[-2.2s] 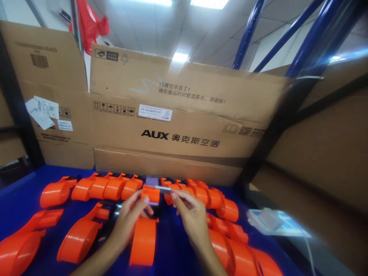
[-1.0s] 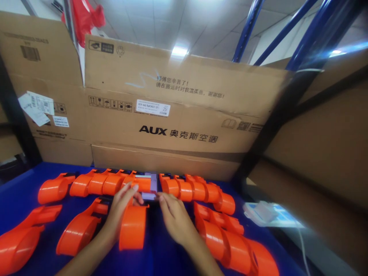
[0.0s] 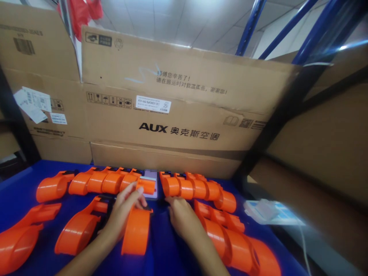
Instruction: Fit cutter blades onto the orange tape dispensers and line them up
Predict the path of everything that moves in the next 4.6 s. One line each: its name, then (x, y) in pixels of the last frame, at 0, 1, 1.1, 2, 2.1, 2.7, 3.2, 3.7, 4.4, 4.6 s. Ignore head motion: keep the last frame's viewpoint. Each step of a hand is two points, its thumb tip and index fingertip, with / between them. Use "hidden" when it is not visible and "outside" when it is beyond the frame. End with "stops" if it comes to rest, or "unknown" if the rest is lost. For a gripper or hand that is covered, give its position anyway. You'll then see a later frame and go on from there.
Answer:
orange tape dispenser: (137, 223) (143, 225) (146, 226) (149, 235) (146, 236) (123, 208) (129, 216) (132, 219) (135, 224) (136, 225)
glossy black blade guard: hidden (166, 192) (169, 187) (154, 192) (152, 192) (126, 169) (134, 176) (137, 178) (142, 182) (144, 183)
left hand: (142, 186)/(141, 193) (147, 189)/(147, 192) (148, 191)/(149, 192) (155, 201)/(154, 191) (153, 198)/(154, 191) (129, 176)/(126, 180) (136, 182)/(135, 185) (139, 185)/(138, 185) (143, 189)/(142, 188) (144, 190)/(143, 188)
right hand: (172, 207)/(164, 200) (167, 193)/(166, 186) (168, 192)/(166, 181) (161, 199)/(157, 189) (160, 200)/(157, 185) (149, 218)/(146, 215) (175, 197)/(173, 200) (180, 201)/(178, 204) (170, 212)/(164, 206) (169, 210)/(168, 204)

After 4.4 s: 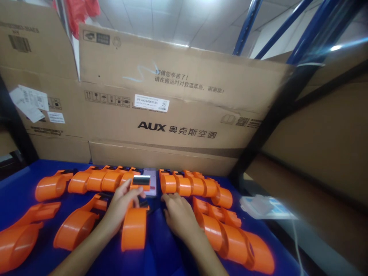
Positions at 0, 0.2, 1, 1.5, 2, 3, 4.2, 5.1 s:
orange tape dispenser: (135, 221) (136, 222) (137, 223) (140, 225) (143, 227) (144, 226) (142, 239) (137, 224)
glossy black blade guard: (141, 180) (143, 181) (144, 183) (146, 184) (147, 185) (147, 185) hidden hidden
small blue side cap: hidden hidden hidden (162, 188) (164, 186) (154, 193) (151, 203) (129, 185)
left hand: (142, 186)/(141, 186) (144, 188)/(143, 186) (145, 188)/(145, 186) (148, 190)/(148, 187) (149, 190)/(150, 189) (149, 190)/(150, 190) (159, 208)/(160, 189) (133, 182)/(144, 179)
right hand: (169, 209)/(163, 203) (168, 206)/(166, 201) (165, 202)/(164, 200) (162, 193)/(165, 190) (165, 191)/(168, 185) (161, 199)/(155, 182) (158, 198)/(160, 190) (161, 207)/(165, 214)

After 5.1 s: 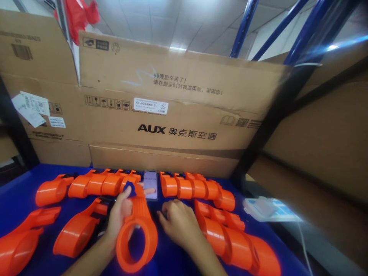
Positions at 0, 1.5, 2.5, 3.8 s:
orange tape dispenser: (137, 228) (162, 213) (156, 206) (146, 192)
small blue side cap: (129, 189) (141, 197) (138, 198) hidden
long blue plastic cover: hidden (167, 190) (161, 193) (157, 199)
left hand: (133, 186)/(145, 182) (144, 193)/(144, 183) (143, 195)/(138, 178) (143, 192)/(138, 182)
right hand: (162, 211)/(166, 218) (167, 192)/(164, 180) (162, 201)/(162, 183) (158, 209)/(161, 187)

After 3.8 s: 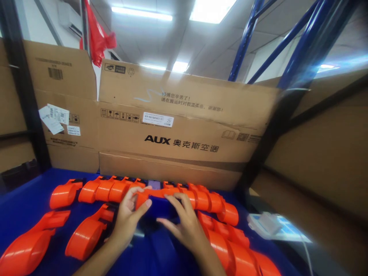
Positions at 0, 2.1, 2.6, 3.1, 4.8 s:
orange tape dispenser: (153, 199) (57, 237) stops
orange tape dispenser: (30, 245) hidden hidden (96, 220) (136, 208)
right hand: (162, 217)/(166, 195) (182, 204)/(168, 206) (181, 207)/(166, 209) (173, 204)/(165, 198) (141, 232)/(138, 222)

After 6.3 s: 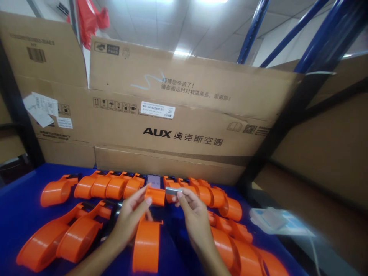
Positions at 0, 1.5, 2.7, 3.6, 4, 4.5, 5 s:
orange tape dispenser: (148, 236) (154, 234) (141, 230) (153, 242) (153, 242) (153, 246) (150, 246)
metal cutter blade: (174, 191) (165, 189) (151, 185) hidden hidden hidden hidden
left hand: (151, 195)/(150, 183) (153, 197)/(152, 183) (144, 192)/(144, 185) (157, 204)/(153, 188) (157, 204)/(154, 189) (160, 209)/(157, 195) (158, 206)/(155, 195)
right hand: (178, 192)/(176, 191) (175, 195)/(172, 195) (150, 226)/(152, 206) (168, 203)/(166, 191) (169, 204)/(164, 195) (168, 205)/(164, 194) (180, 221)/(174, 221)

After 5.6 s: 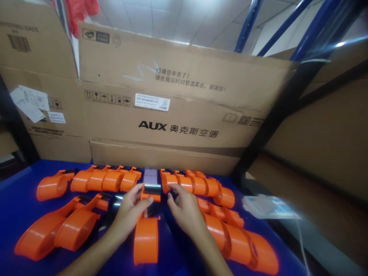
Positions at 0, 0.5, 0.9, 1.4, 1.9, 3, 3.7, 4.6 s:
small blue side cap: (172, 193) (164, 191) (160, 194) (160, 196) (161, 198) (157, 201) (151, 194) (153, 198)
left hand: (153, 196)/(150, 186) (152, 193)/(150, 186) (151, 192)/(148, 185) (152, 193)/(149, 185) (153, 194)/(150, 186) (161, 206)/(161, 189) (151, 191)/(156, 191) (154, 195)/(157, 187)
right hand: (170, 194)/(167, 188) (166, 192)/(171, 192) (158, 197)/(162, 192) (161, 199)/(162, 203) (163, 201)/(161, 204) (162, 193)/(164, 190) (165, 191)/(162, 194) (172, 187)/(172, 186)

